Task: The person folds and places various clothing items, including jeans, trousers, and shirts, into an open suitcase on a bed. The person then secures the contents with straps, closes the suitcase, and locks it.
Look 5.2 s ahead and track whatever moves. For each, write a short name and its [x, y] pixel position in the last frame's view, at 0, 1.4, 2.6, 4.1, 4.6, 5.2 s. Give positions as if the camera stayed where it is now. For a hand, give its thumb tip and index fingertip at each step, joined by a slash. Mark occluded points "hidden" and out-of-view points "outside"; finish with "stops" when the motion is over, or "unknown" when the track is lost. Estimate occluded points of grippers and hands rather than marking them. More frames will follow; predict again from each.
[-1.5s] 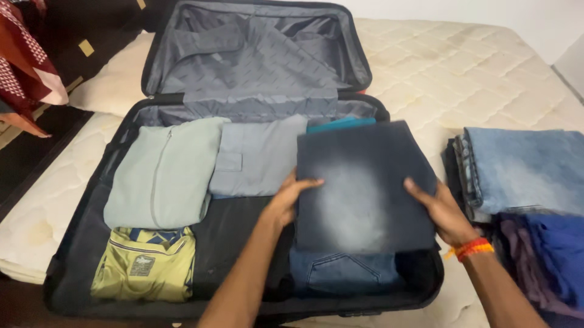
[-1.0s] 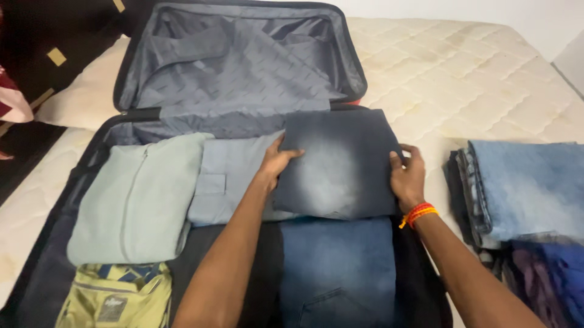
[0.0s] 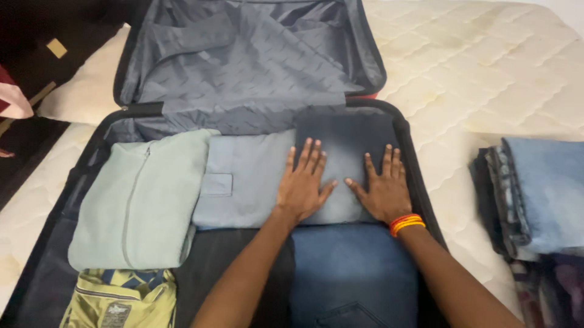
light blue jeans: [547, 193] [547, 193] [547, 193] [572, 196] outside [527, 205]
left hand: [335, 183]/[323, 151] [331, 183]/[327, 158] [311, 228]/[302, 213] [488, 271]/[467, 261] [491, 273]/[470, 264] [417, 196]/[462, 193]
right hand: [347, 181]/[368, 150] [342, 196]/[362, 159] [370, 248]/[380, 223] [564, 216]/[557, 228] outside [558, 245]/[538, 230]

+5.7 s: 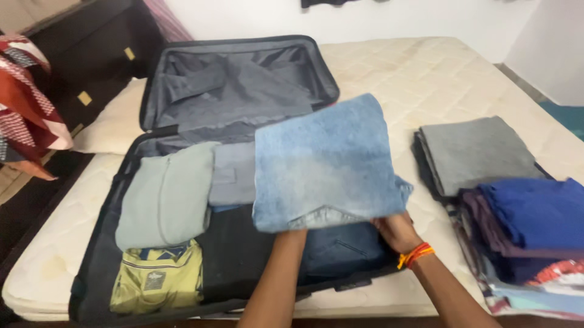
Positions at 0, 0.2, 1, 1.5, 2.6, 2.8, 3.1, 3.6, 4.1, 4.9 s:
light blue jeans: [324, 166] [304, 184] [240, 165] [247, 162] [237, 167] stops
grey jeans: [476, 153] [476, 153] [476, 153] [476, 153] [476, 153] [476, 153] [476, 153] [476, 153] [488, 135] [509, 116]
left hand: [277, 173]/[304, 160] [258, 188]/[284, 177] [209, 157]/[201, 151] [242, 169]/[236, 149] [242, 199]/[235, 186] [279, 196]/[272, 188] [355, 188]/[347, 173] [425, 190]/[420, 179] [430, 195]/[413, 196] [422, 195]/[414, 193]
right hand: [374, 194]/[368, 193] [370, 165]/[350, 162] [272, 152]/[281, 137] [248, 174]/[258, 150] [295, 198]/[299, 180] [323, 183]/[331, 168] [394, 165]/[399, 160] [445, 167]/[463, 169] [468, 162]/[483, 174] [499, 123]/[497, 119]

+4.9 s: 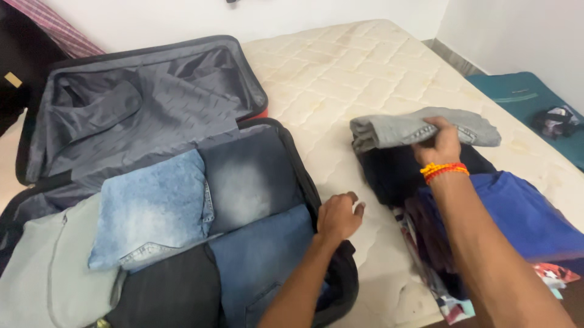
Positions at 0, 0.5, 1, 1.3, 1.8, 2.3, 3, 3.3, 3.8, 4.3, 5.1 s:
grey jeans: [425, 128] [363, 158] [275, 181] [266, 207] [279, 254] [280, 253] [264, 264] stops
navy trousers: [401, 170] [401, 170] [401, 170] [401, 170] [401, 170] [401, 170] [401, 170] [401, 170] [401, 170] [401, 170] [414, 146]
left hand: [361, 207]/[355, 203] [328, 164]/[351, 152] [220, 199]/[242, 179] [205, 230]/[228, 211] [226, 265]/[214, 251] [228, 278]/[217, 276] [280, 267]/[257, 230] [275, 262]/[258, 230] [276, 261]/[258, 229] [339, 217]/[323, 198] [376, 213]/[357, 209]
right hand: [427, 117]/[426, 112] [365, 164]/[365, 156] [358, 206]/[323, 197] [305, 222]/[303, 197] [316, 249]/[325, 219] [328, 238]/[331, 232] [276, 250]/[287, 209] [277, 254]/[276, 219] [290, 304]/[291, 263] [369, 190]/[364, 184] [408, 164]/[420, 179]

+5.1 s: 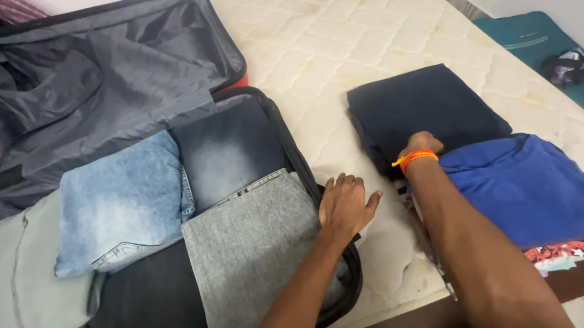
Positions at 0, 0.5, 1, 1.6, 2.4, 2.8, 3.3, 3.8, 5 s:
navy trousers: [422, 111] [441, 91] [394, 118] [248, 243] outside outside [142, 284] [210, 165] [228, 157]
left hand: [380, 192]/[358, 188] [374, 194]/[359, 189] [341, 136]/[364, 124] [195, 224]/[224, 195] outside/[109, 287] outside/[95, 321] [81, 282]/[86, 234] [180, 124]/[184, 96] [238, 166]/[219, 143]
right hand: [415, 132]/[426, 149] [438, 85]/[439, 83] [388, 117]/[380, 109] [381, 198]/[328, 202] [218, 263]/[219, 237] [195, 279]/[207, 231] [240, 229]/[242, 217] [261, 186]/[271, 168] [243, 165]/[263, 133]

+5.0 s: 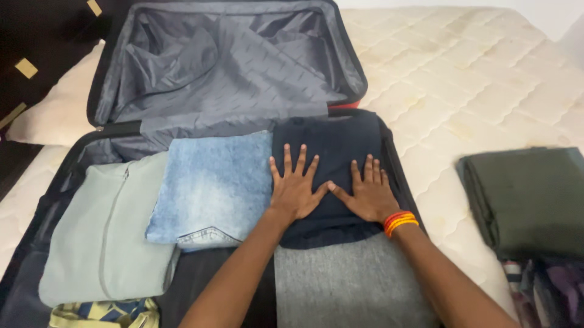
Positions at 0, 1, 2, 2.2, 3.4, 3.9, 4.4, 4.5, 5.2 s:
olive green trousers: [527, 200] [527, 200] [527, 200] [527, 200] [512, 191] [369, 234] [231, 269] [213, 297] [217, 321]
left hand: [329, 187]/[315, 158] [331, 193]/[316, 162] [332, 240]/[318, 205] [334, 241]/[320, 207] [444, 224]/[463, 217] [307, 203]/[337, 186] [157, 264]/[197, 243] [128, 278]/[163, 265] [169, 304]/[151, 297]
right hand: [331, 187]/[357, 160] [331, 221]/[341, 185] [454, 209]/[456, 204] [469, 213]/[492, 229] [506, 170]/[500, 163] outside/[378, 320] [299, 308]/[304, 256] [272, 322]/[288, 267] [272, 301]/[296, 279]

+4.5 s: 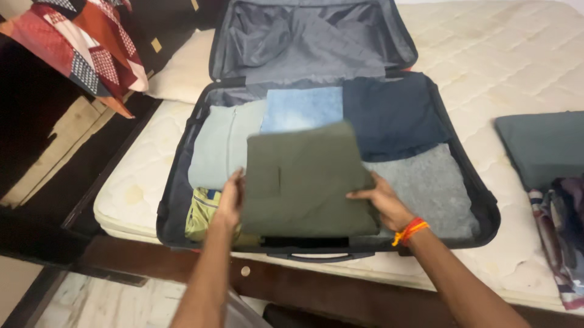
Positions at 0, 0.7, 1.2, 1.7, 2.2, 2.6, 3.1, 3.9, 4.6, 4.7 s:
olive green trousers: [307, 182] [309, 197] [309, 202] [303, 193] stops
grey-green trousers: [546, 148] [546, 148] [546, 148] [546, 148] [546, 148] [546, 148] [546, 148] [568, 140] [539, 119] [530, 123]
left hand: [250, 168]/[264, 172] [273, 190]/[258, 188] [303, 196]/[292, 166] [305, 198]/[294, 168] [310, 190]/[294, 168] [381, 170]/[364, 146] [494, 176]/[479, 163] [479, 199]/[467, 183] [504, 155]/[509, 156] [487, 137]/[493, 136]
right hand: [350, 195]/[358, 171] [347, 188]/[363, 178] [308, 201]/[317, 165] [338, 242]/[335, 205] [358, 240]/[348, 227] [450, 176]/[448, 175] [501, 173]/[512, 174] [554, 174]/[558, 187] [537, 107]/[538, 108] [525, 115]/[534, 118]

